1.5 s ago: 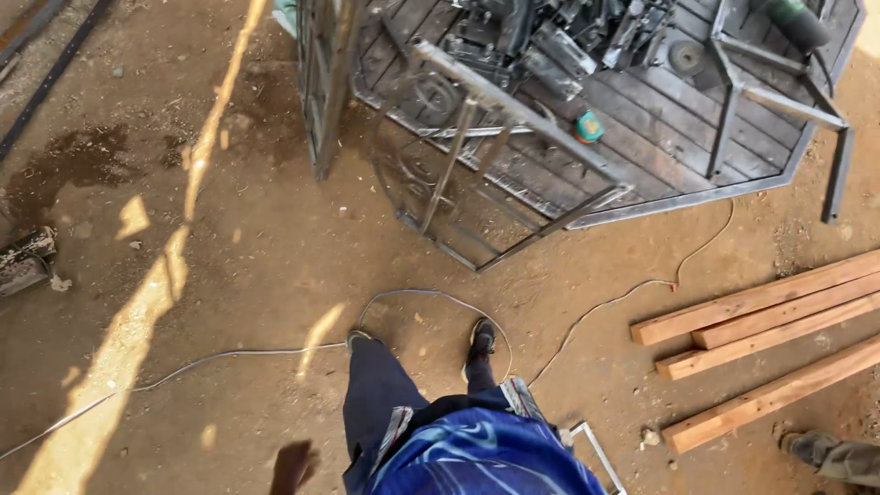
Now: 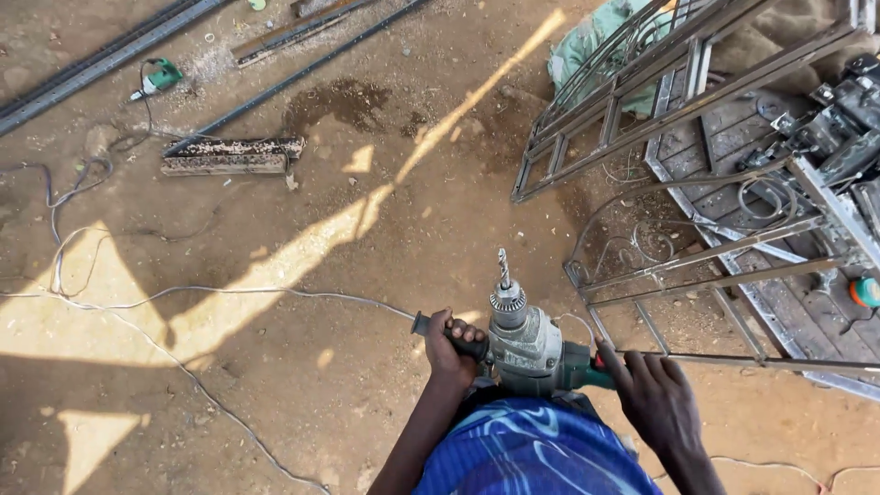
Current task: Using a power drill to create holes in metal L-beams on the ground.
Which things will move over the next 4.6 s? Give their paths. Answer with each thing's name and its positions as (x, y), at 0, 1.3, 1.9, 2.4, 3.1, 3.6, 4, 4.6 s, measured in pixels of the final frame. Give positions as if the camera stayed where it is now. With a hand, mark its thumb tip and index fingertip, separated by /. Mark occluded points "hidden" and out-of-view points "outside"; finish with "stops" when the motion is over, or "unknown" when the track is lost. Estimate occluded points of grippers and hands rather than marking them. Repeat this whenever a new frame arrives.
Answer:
large grey and green two-handled power drill: (525, 346) (415, 127) (326, 38) outside (264, 0) outside outside outside
left hand: (450, 311)/(448, 328) (332, 122)/(334, 135) (252, 33)/(250, 46) outside (196, 9)/(198, 20) outside/(202, 0) outside outside
right hand: (633, 367)/(602, 339) (471, 131)/(463, 97) (381, 51)/(378, 12) (323, 2)/outside outside outside outside outside

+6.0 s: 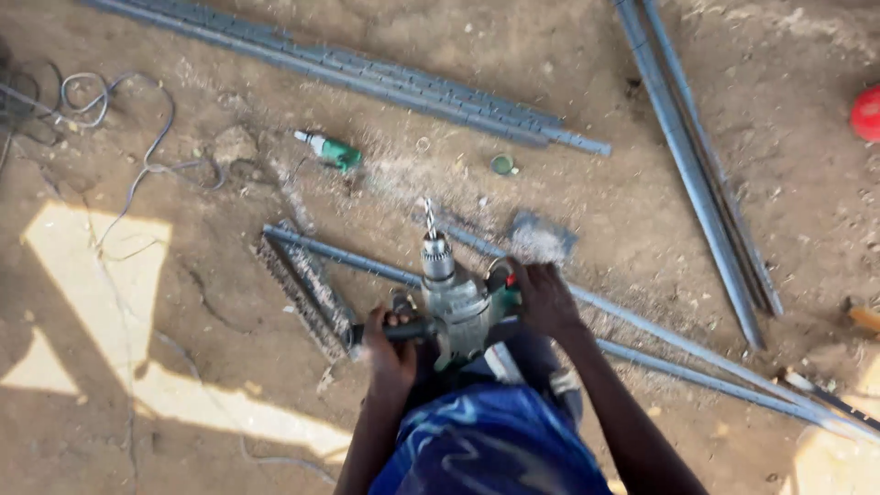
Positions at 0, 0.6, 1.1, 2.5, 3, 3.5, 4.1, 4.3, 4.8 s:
large grey and green two-handled power drill: (461, 316) (538, 282) (450, 246) (423, 244) (420, 243) (422, 245) (415, 257) (416, 262) (419, 253)
left hand: (382, 307)/(388, 325) (493, 250)/(485, 252) (394, 194)/(390, 199) (397, 204)/(395, 210) (395, 206)/(394, 210) (394, 206)/(397, 209) (385, 224)/(387, 227) stops
right hand: (516, 307)/(511, 259) (558, 314)/(581, 278) (493, 284)/(511, 229) (445, 264)/(446, 252) (444, 260)/(443, 253) (447, 266)/(444, 256) (443, 274)/(437, 253) (444, 276)/(438, 255) (447, 260)/(442, 255)

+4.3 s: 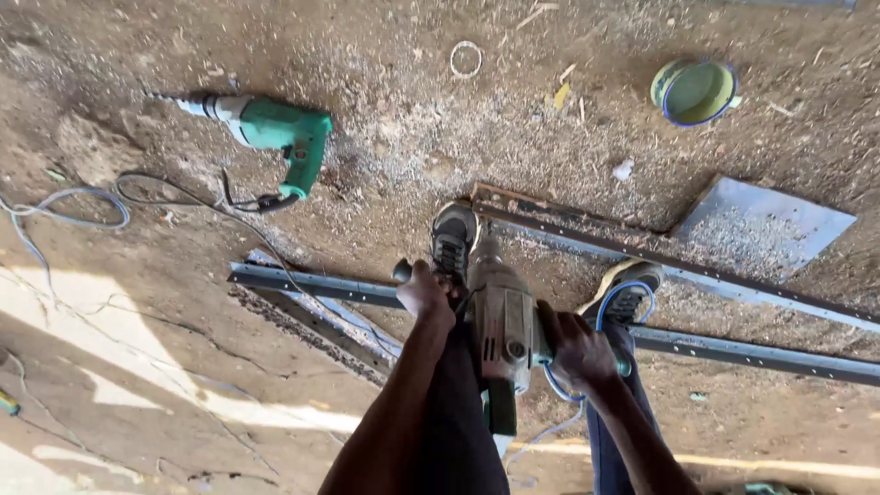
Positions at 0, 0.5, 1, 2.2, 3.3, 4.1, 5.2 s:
large grey and green two-handled power drill: (500, 327) (504, 320) (504, 305) (513, 302) (511, 286) (542, 325) (553, 320)
left hand: (427, 269)/(421, 271) (427, 268)/(424, 272) (418, 261)/(431, 268) (425, 267)/(436, 274) (438, 269)/(460, 282) (465, 259)/(466, 267) (481, 285)/(468, 288)
right hand: (554, 342)/(539, 304) (562, 335)/(550, 321) (564, 304)/(550, 286) (580, 312)/(565, 301) (568, 285)/(565, 277) (594, 365)/(585, 318) (607, 335)/(594, 321)

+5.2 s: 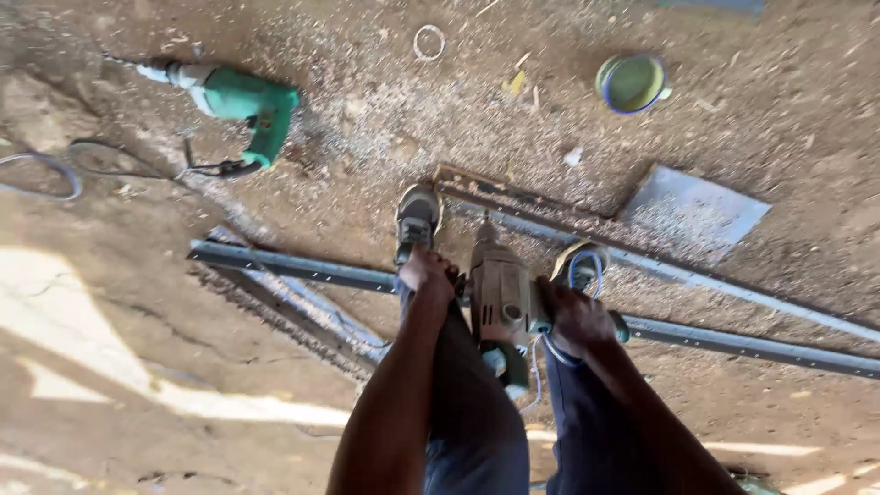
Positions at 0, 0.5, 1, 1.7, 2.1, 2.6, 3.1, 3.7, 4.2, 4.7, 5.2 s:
large grey and green two-handled power drill: (500, 298) (489, 296) (492, 295) (500, 294) (498, 293) (500, 294) (503, 315) (548, 296) (538, 317) (543, 314) (544, 313)
left hand: (436, 267)/(424, 269) (415, 249)/(426, 259) (417, 247)/(423, 254) (426, 250)/(438, 255) (422, 252)/(431, 256) (423, 243)/(436, 253) (433, 255)/(440, 267) (470, 246)/(479, 257) (461, 253)/(456, 261) (466, 296)/(461, 281) (472, 266)/(468, 270)
right hand: (547, 310)/(537, 298) (551, 317)/(537, 295) (551, 317)/(538, 292) (556, 314)/(546, 293) (558, 313)/(548, 294) (556, 305)/(548, 286) (563, 363)/(554, 318) (599, 338)/(582, 297) stops

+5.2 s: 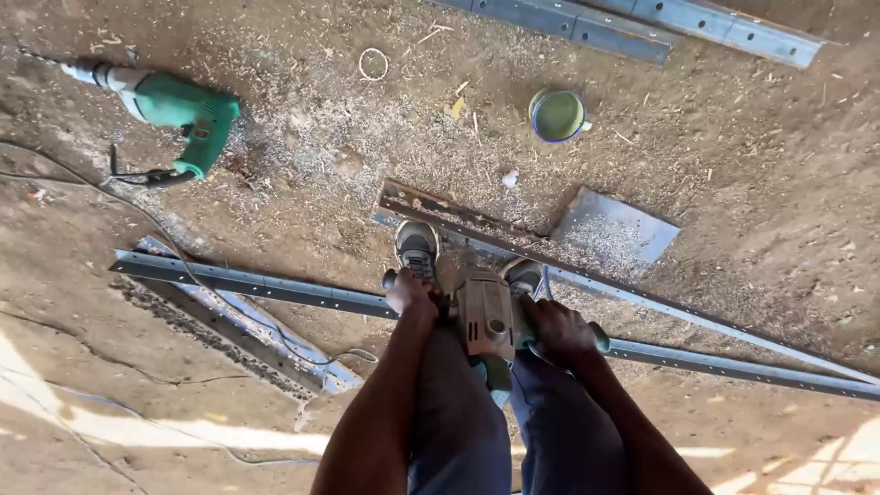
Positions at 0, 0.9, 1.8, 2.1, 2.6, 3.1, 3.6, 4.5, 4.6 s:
large grey and green two-handled power drill: (485, 316) (486, 309) (465, 297) (490, 328) (513, 313) (515, 318) (519, 319) (510, 325) (510, 322)
left hand: (418, 271)/(415, 275) (411, 269)/(424, 274) (407, 265)/(425, 280) (416, 255)/(428, 275) (439, 255)/(450, 270) (447, 261)/(456, 272) (452, 263)/(457, 272) (442, 278)/(445, 284) (438, 275)/(445, 281)
right hand: (533, 340)/(524, 298) (536, 334)/(526, 294) (538, 328)/(520, 289) (536, 350)/(526, 307) (556, 351)/(551, 308) (553, 352)/(548, 312) (554, 353)/(548, 311) (556, 344)/(547, 315) (558, 344)/(550, 318)

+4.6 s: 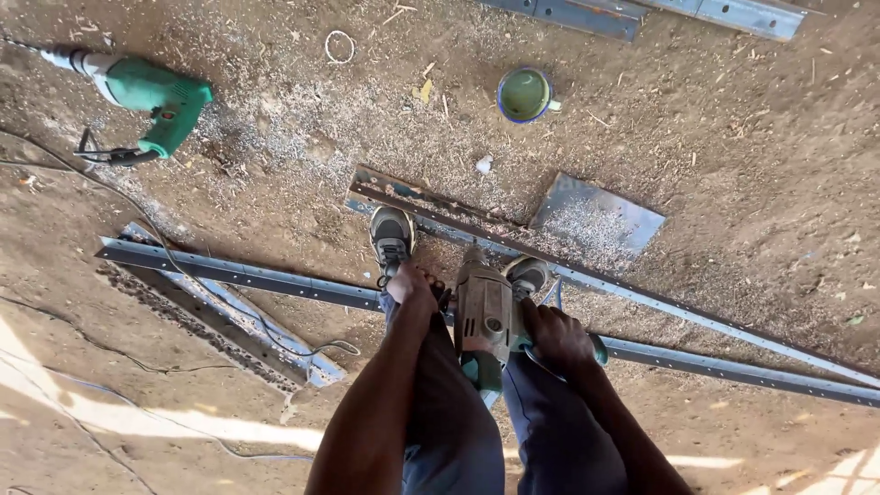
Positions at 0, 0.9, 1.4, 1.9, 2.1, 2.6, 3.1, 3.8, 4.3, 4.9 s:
large grey and green two-handled power drill: (484, 315) (472, 307) (483, 305) (471, 306) (472, 306) (469, 296) (499, 337) (525, 329) (524, 329) (522, 321)
left hand: (410, 265)/(418, 272) (417, 267)/(413, 277) (402, 267)/(412, 274) (427, 261)/(424, 270) (405, 262)/(415, 267) (419, 295)/(419, 288) (429, 276)/(440, 289) (464, 269)/(465, 274) (465, 267)/(464, 272) (461, 275)/(453, 280)
right hand: (534, 338)/(526, 311) (526, 337)/(522, 302) (532, 340)/(529, 307) (533, 334)/(525, 299) (534, 333)/(525, 298) (520, 283)/(535, 293) (549, 375)/(545, 328) (578, 370)/(566, 329) (566, 360)/(562, 317) (567, 351)/(562, 318)

